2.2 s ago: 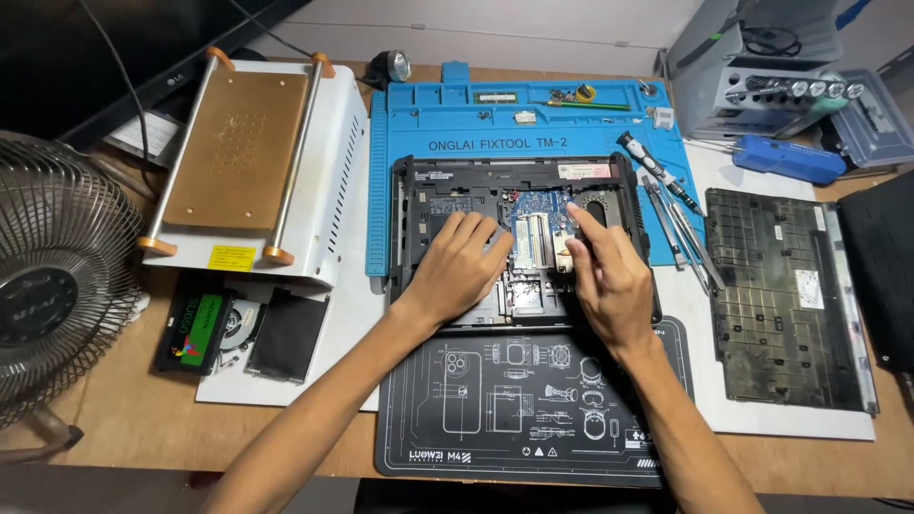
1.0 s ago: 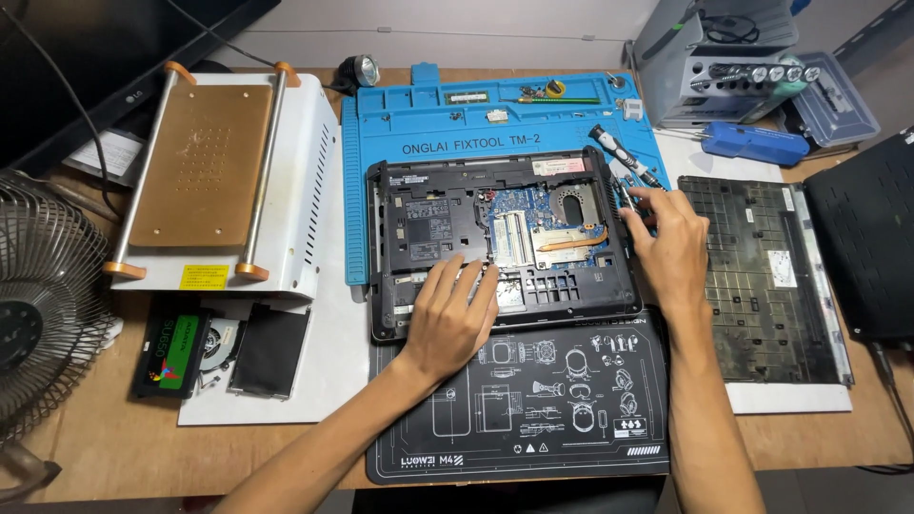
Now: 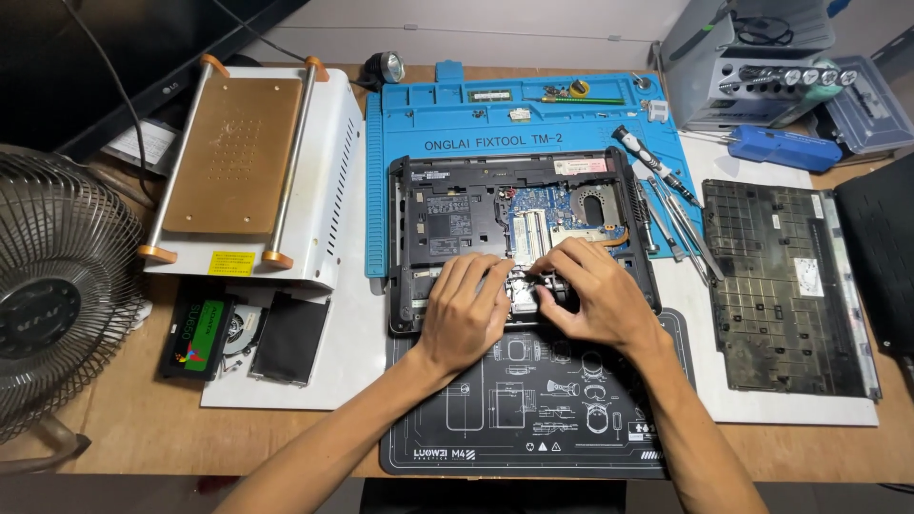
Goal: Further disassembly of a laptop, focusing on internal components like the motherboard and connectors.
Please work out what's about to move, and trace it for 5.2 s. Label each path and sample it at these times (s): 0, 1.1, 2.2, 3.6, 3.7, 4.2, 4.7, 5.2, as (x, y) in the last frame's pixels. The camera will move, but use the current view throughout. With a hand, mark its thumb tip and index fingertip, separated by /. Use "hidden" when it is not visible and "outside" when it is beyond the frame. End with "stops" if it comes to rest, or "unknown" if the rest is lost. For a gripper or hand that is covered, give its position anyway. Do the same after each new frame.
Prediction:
left hand: (495, 283)/(513, 266) (512, 285)/(511, 284) (511, 288)/(508, 291) (495, 280)/(511, 269) (490, 279)/(510, 266) (487, 280)/(506, 268) (491, 286)/(502, 284) (509, 300)/(501, 296)
right hand: (536, 288)/(538, 275) (534, 286)/(534, 275) (533, 275)/(532, 268) (536, 273)/(534, 270) (535, 273)/(534, 269) (521, 286)/(515, 280) (521, 301)/(524, 291) (526, 279)/(528, 277)

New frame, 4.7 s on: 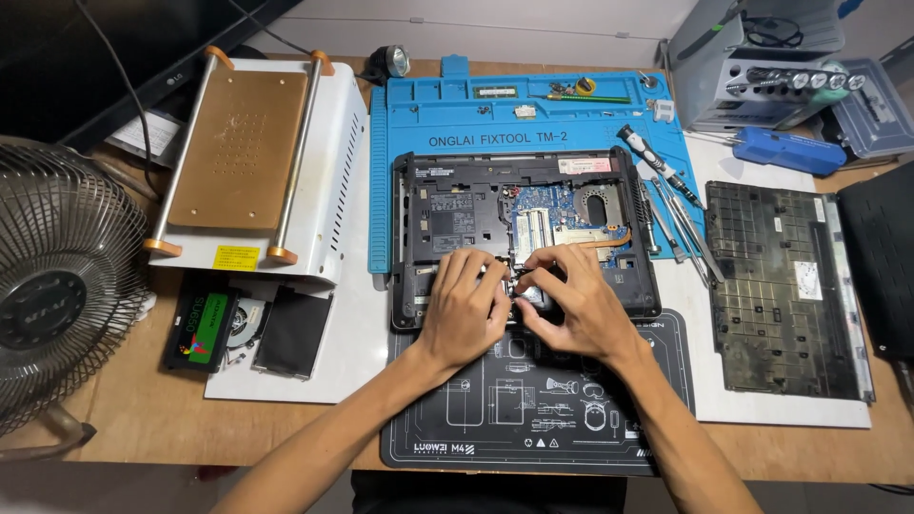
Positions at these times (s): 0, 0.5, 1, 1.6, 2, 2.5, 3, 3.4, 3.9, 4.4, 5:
left hand: (493, 285)/(504, 283) (511, 299)/(503, 295) (516, 297)/(505, 294) (514, 299)/(511, 298) (513, 299)/(511, 296) (513, 298)/(510, 295) (513, 295)/(508, 293) (516, 287)/(503, 291) (507, 283)/(504, 282) (505, 296)/(513, 287) (491, 303)/(511, 282)
right hand: (522, 300)/(526, 290) (529, 278)/(530, 276) (527, 281)/(530, 278) (528, 276)/(531, 274) (531, 275)/(533, 272) (531, 274)/(533, 271) (531, 273)/(532, 272) (528, 280)/(532, 276) (521, 291)/(523, 284) stops

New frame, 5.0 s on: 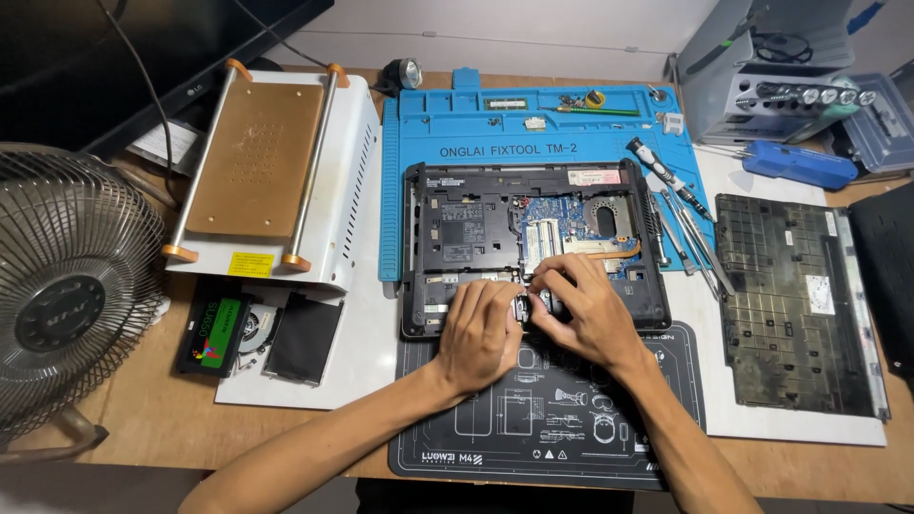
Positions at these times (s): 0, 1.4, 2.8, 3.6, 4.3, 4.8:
left hand: (501, 312)/(521, 291) (510, 307)/(524, 286) (517, 308)/(520, 286) (525, 307)/(526, 303) stops
right hand: (533, 297)/(538, 295) (549, 292)/(546, 279) (547, 277)/(542, 273) (540, 294)/(531, 289) (540, 298)/(536, 295) (529, 309)/(532, 295)

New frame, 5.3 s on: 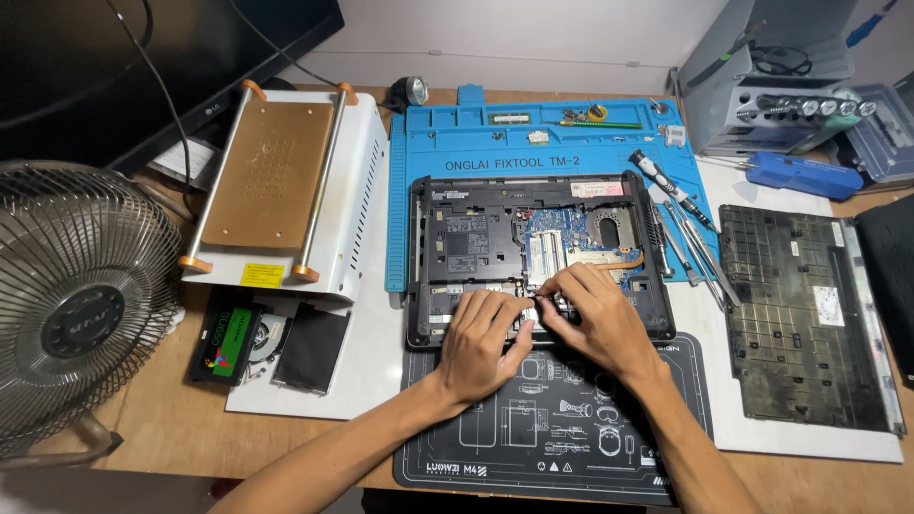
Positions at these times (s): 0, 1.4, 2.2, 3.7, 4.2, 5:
left hand: (528, 322)/(530, 308) (526, 320)/(528, 309) (526, 321)/(530, 309) (519, 318)/(525, 314) (509, 311)/(518, 304) (513, 311)/(523, 300)

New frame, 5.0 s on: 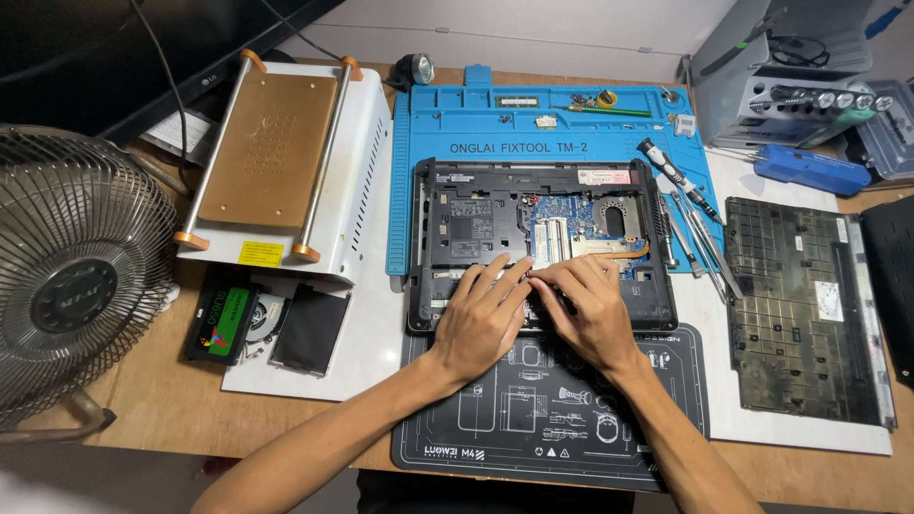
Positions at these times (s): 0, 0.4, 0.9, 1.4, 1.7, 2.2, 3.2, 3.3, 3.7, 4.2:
thin black laptop cable: (528, 276) (530, 273) (527, 268) (531, 265) (531, 265) (532, 266) (530, 260) (530, 259) (530, 245) (519, 235)
left hand: (517, 298)/(528, 286) (517, 298)/(531, 276) (512, 296)/(526, 266) (514, 296)/(525, 263) (515, 297)/(525, 262) (515, 297)/(526, 262) (516, 297)/(528, 263) (517, 297)/(530, 261) stops
right hand: (538, 281)/(535, 280) (541, 281)/(533, 278) (536, 283)/(535, 269) (548, 278)/(546, 276) (547, 285)/(546, 274) (553, 286)/(551, 283) (548, 277)/(547, 273) (543, 274)/(544, 265) (532, 255)/(535, 242) (521, 247)/(522, 234)

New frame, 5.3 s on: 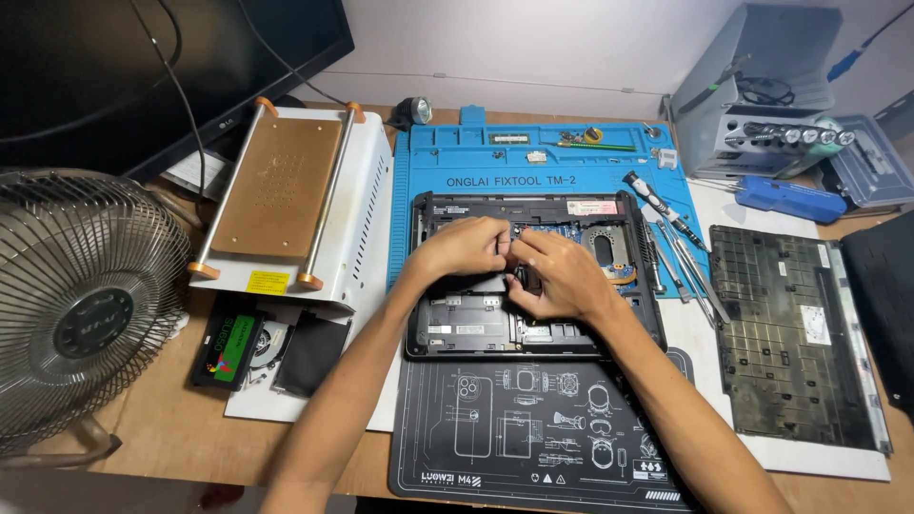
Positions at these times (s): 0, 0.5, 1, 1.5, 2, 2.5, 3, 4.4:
thin black laptop cable: (511, 253) (520, 259) (523, 249) (509, 248) (515, 237) (518, 229) (510, 225) (486, 215)
left hand: (505, 266)/(496, 258) (499, 271)/(493, 266) (500, 272)/(493, 265) (508, 277)/(493, 264) (515, 257)/(496, 265) (512, 251)/(497, 267) (503, 259)/(491, 267) (499, 248)/(512, 236)
right hand: (508, 283)/(517, 268) (514, 275)/(525, 275) (518, 259)/(525, 262) (513, 254)/(513, 259) (519, 254)/(521, 244) (546, 218)/(551, 223) (539, 218)/(544, 249) (516, 244)/(513, 242)

